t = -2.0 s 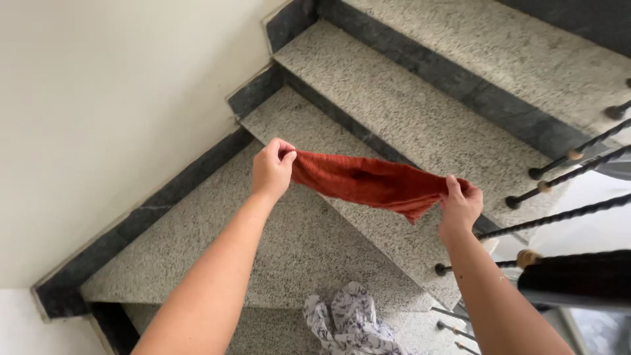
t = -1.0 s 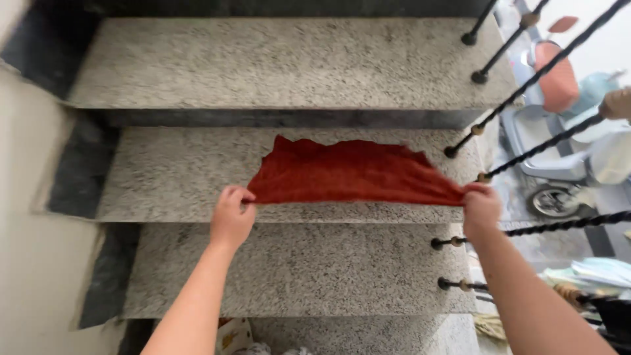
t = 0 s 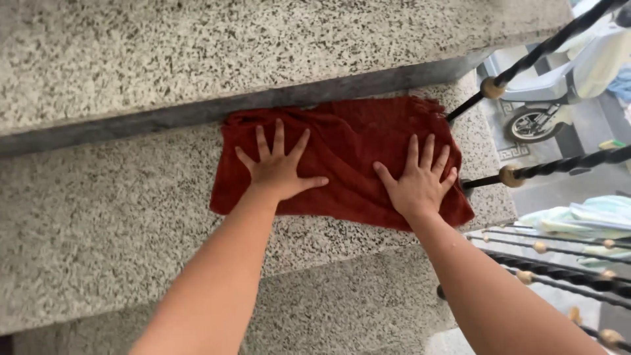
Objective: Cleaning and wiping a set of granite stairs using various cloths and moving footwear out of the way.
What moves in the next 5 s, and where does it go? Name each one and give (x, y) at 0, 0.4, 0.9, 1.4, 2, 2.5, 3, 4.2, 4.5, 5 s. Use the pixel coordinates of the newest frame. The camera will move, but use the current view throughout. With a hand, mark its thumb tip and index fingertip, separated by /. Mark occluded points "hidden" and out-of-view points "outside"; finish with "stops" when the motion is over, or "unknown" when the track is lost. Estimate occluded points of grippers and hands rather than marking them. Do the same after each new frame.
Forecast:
dark red cloth: (342, 161) (347, 157) (94, 218) (36, 252) (348, 207) (384, 156) (382, 153) (134, 206) (29, 222) (50, 287)
left hand: (331, 184)/(309, 131) (335, 163)/(311, 119) (68, 237)/(31, 204) (25, 267)/outside (342, 224)/(305, 187) (384, 177)/(377, 135) (380, 165)/(371, 127) (109, 212)/(81, 175) outside (22, 299)/outside
right hand: (379, 164)/(420, 133) (385, 164)/(421, 127) (123, 206)/(152, 155) (62, 260)/(60, 226) (385, 213)/(392, 181) (399, 164)/(406, 130) (397, 151)/(402, 119) (169, 205)/(196, 166) (40, 227)/(66, 180) (87, 298)/(88, 261)

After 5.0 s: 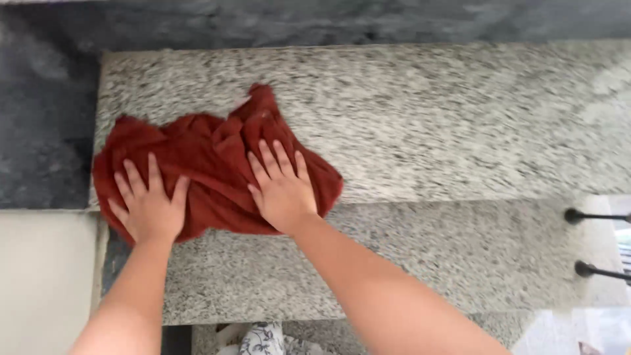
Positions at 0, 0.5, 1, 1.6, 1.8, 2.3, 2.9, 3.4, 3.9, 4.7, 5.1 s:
dark red cloth: (215, 175) (455, 164) (501, 160) (472, 266) (472, 239) (299, 237) (231, 267) (420, 231) (522, 232) (323, 291) (230, 277)
left hand: (187, 182)/(152, 157) (436, 181)/(417, 150) (479, 182)/(465, 156) (475, 268)/(437, 239) (467, 246)/(438, 210) (276, 244)/(260, 215) (222, 288)/(193, 275) (440, 246)/(398, 217) (542, 247)/(511, 208) (318, 316)/(297, 284) (220, 303)/(189, 285)
right hand: (253, 189)/(255, 157) (510, 195)/(518, 165) (558, 185)/(569, 160) (473, 275)/(496, 250) (474, 237)/(506, 211) (296, 233)/(320, 199) (218, 293)/(207, 270) (417, 243)/(421, 216) (519, 234)/(542, 214) (314, 307)/(329, 272) (213, 303)/(211, 270)

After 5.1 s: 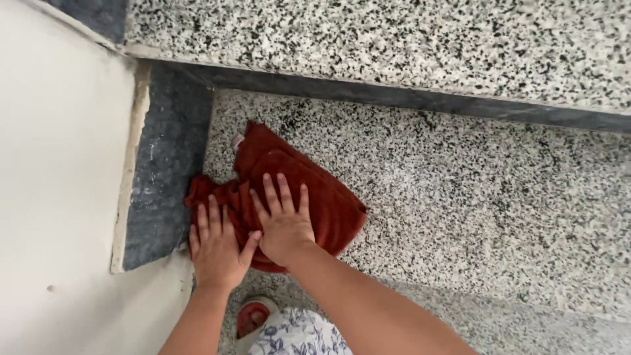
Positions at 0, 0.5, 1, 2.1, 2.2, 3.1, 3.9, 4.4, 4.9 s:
dark red cloth: (274, 202) (350, 216) outside outside outside (526, 278) (263, 206) (200, 276) (219, 216)
left hand: (258, 230)/(224, 203) (379, 223)/(331, 191) outside outside outside (532, 308)/(515, 259) (237, 249)/(228, 229) (154, 307)/(176, 288) (165, 301)/(183, 287)
right hand: (252, 227)/(253, 188) (376, 232)/(373, 195) outside outside outside (558, 301)/(581, 260) (260, 121)/(263, 121) (136, 254)/(174, 224) (187, 157)/(202, 145)

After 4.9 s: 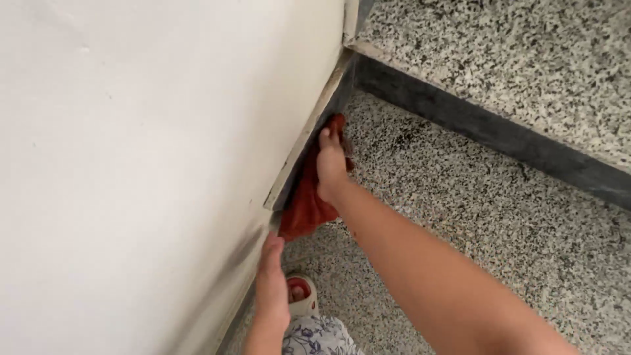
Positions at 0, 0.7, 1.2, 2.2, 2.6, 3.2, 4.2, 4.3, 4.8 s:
dark red cloth: (313, 187) (617, 291) (618, 296) (619, 294) (619, 294) (614, 278) outside outside (489, 354)
left hand: (271, 240)/(269, 236) (563, 337)/(542, 279) (602, 352)/(575, 288) outside/(571, 291) outside/(578, 301) (612, 342)/(617, 326) outside outside outside
right hand: (325, 130)/(326, 125) outside outside outside outside outside outside outside outside

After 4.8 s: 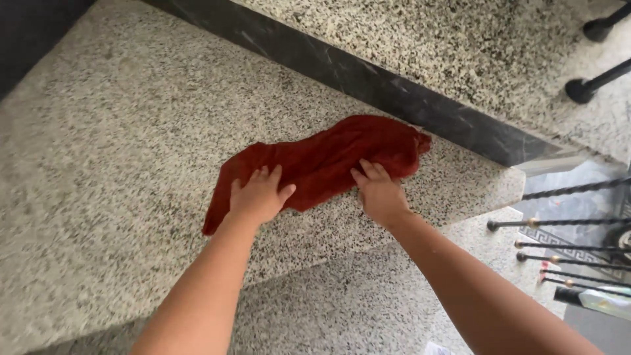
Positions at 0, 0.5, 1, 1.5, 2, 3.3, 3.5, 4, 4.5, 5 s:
dark red cloth: (315, 168) (317, 182) (428, 170) (364, 149) (185, 63) (346, 152) (370, 159) (177, 150) (142, 124) (28, 240)
left hand: (292, 185)/(278, 166) (325, 168)/(295, 139) (456, 182)/(445, 145) (352, 136)/(349, 107) (164, 42)/(155, 17) (335, 157)/(313, 114) (357, 167)/(345, 124) (166, 132)/(147, 96) (109, 109)/(86, 75) outside
right hand: (364, 193)/(355, 171) (330, 193)/(343, 168) (453, 191)/(483, 169) (355, 145)/(390, 129) (185, 91)/(206, 65) (391, 191)/(398, 166) (404, 201)/(414, 175) (174, 204)/(184, 172) (149, 177)/(156, 146) (36, 262)/(32, 232)

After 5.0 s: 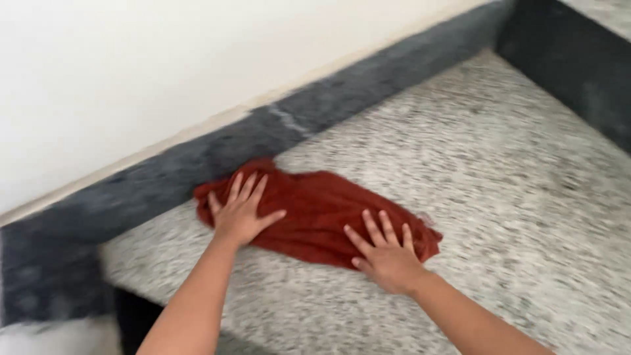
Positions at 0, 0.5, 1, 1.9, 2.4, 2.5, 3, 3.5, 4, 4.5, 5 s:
dark red cloth: (315, 217) (244, 263) (394, 260) (488, 303) (327, 308) (350, 321) outside outside outside outside outside
left hand: (286, 217)/(263, 178) (220, 268)/(178, 241) (389, 271)/(345, 225) (479, 320)/(465, 253) (308, 326)/(288, 269) outside/(319, 292) outside outside outside outside outside
right hand: (353, 256)/(349, 223) (300, 291)/(288, 259) (467, 295)/(460, 259) outside/(559, 351) outside/(389, 321) outside/(406, 335) outside outside outside outside outside

